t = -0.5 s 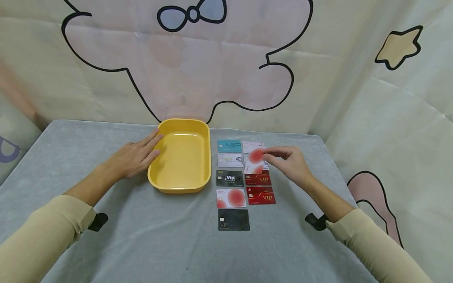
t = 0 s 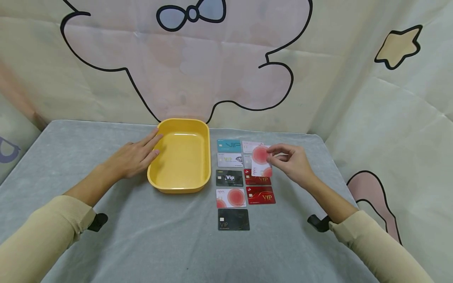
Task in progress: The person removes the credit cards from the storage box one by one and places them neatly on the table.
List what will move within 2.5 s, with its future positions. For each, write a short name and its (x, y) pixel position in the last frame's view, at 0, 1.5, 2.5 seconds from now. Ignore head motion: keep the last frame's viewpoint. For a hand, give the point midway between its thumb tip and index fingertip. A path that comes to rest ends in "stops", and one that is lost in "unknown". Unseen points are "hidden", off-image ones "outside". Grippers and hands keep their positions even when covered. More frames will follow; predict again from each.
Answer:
white card with red circles: (261, 161) (267, 207) (268, 216)
right hand: (271, 154) (273, 196) (278, 211)

